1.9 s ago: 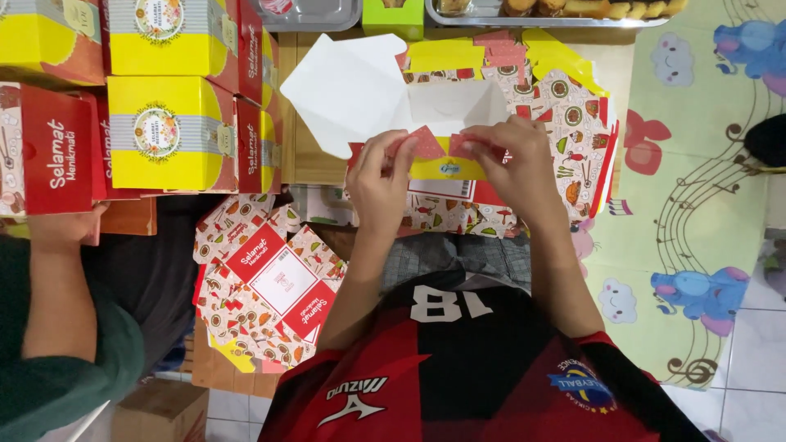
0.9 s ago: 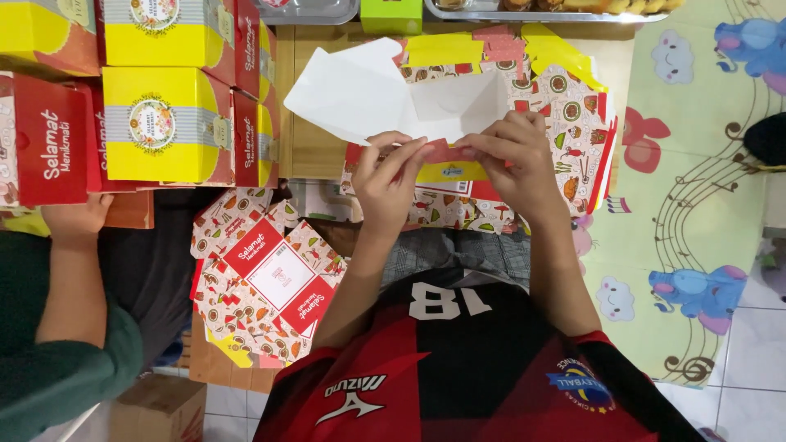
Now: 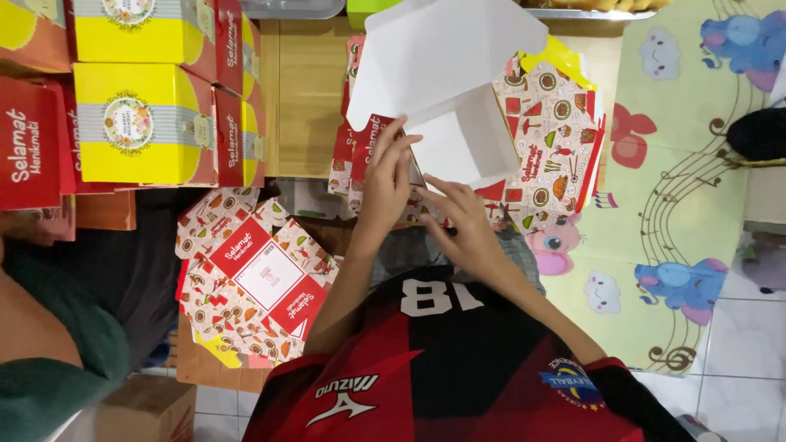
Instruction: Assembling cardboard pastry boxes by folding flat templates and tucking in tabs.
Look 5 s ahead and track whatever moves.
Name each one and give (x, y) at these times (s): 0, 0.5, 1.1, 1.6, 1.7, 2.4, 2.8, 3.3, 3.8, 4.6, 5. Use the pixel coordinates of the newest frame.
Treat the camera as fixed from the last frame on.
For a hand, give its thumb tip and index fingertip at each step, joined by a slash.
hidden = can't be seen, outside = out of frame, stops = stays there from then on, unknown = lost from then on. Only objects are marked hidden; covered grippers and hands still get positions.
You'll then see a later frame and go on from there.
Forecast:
yellow-lidded cardboard pastry box: (452, 125) (455, 128) (453, 131) (454, 132) (452, 130) (454, 131) (454, 132) (458, 135) (458, 146) stops
left hand: (406, 151)/(423, 138) (425, 155)/(400, 123) (402, 144)/(398, 112) (406, 134)/(402, 117) (401, 132)/(403, 117) (362, 123)/(348, 103) (377, 57)/(353, 20) (400, 131)/(400, 113) (424, 161)/(404, 133) (427, 190)/(403, 124) (431, 198)/(420, 153)
right hand: (421, 216)/(414, 187) (520, 109)/(510, 93) (506, 146)/(507, 119) (507, 138)/(504, 119) (509, 139)/(506, 120) (548, 120)/(564, 97) (555, 65)/(579, 25) (519, 126)/(527, 119) (489, 156)/(509, 142) (494, 185)/(507, 138) (488, 191)/(498, 149)

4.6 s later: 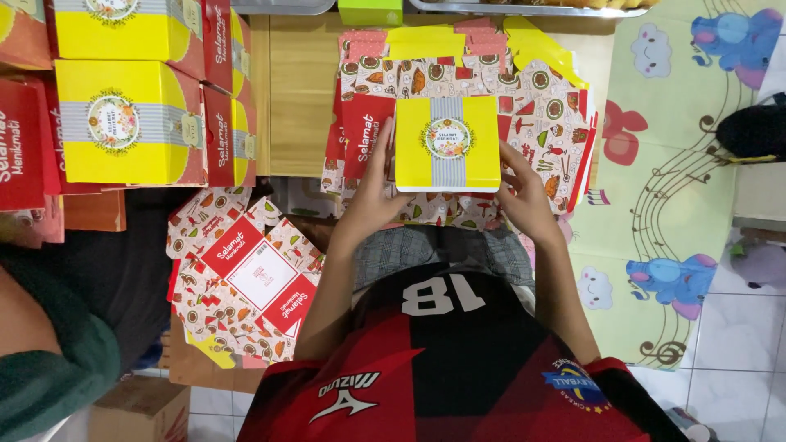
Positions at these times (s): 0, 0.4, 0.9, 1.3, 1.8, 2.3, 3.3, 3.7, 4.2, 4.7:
yellow-lidded cardboard pastry box: (447, 144) (447, 142) (446, 140) (446, 142) (445, 143) (442, 142) (418, 136) (312, 141) (29, 136) (42, 118)
left hand: (418, 186)/(392, 119) (422, 193)/(411, 148) (416, 184)/(418, 159) (416, 188)/(418, 165) (408, 188)/(415, 168) (415, 193)/(415, 169) (414, 200)/(385, 167) (308, 193)/(298, 194) (97, 175)/(37, 182) (115, 148)/(65, 163)
right hand: (484, 180)/(497, 133) (478, 185)/(488, 144) (477, 177)/(480, 149) (476, 182)/(480, 154) (483, 177)/(481, 155) (484, 176)/(482, 156) (444, 176)/(439, 167) (372, 192)/(368, 175) (432, 179)/(436, 161) (455, 172)/(459, 160)

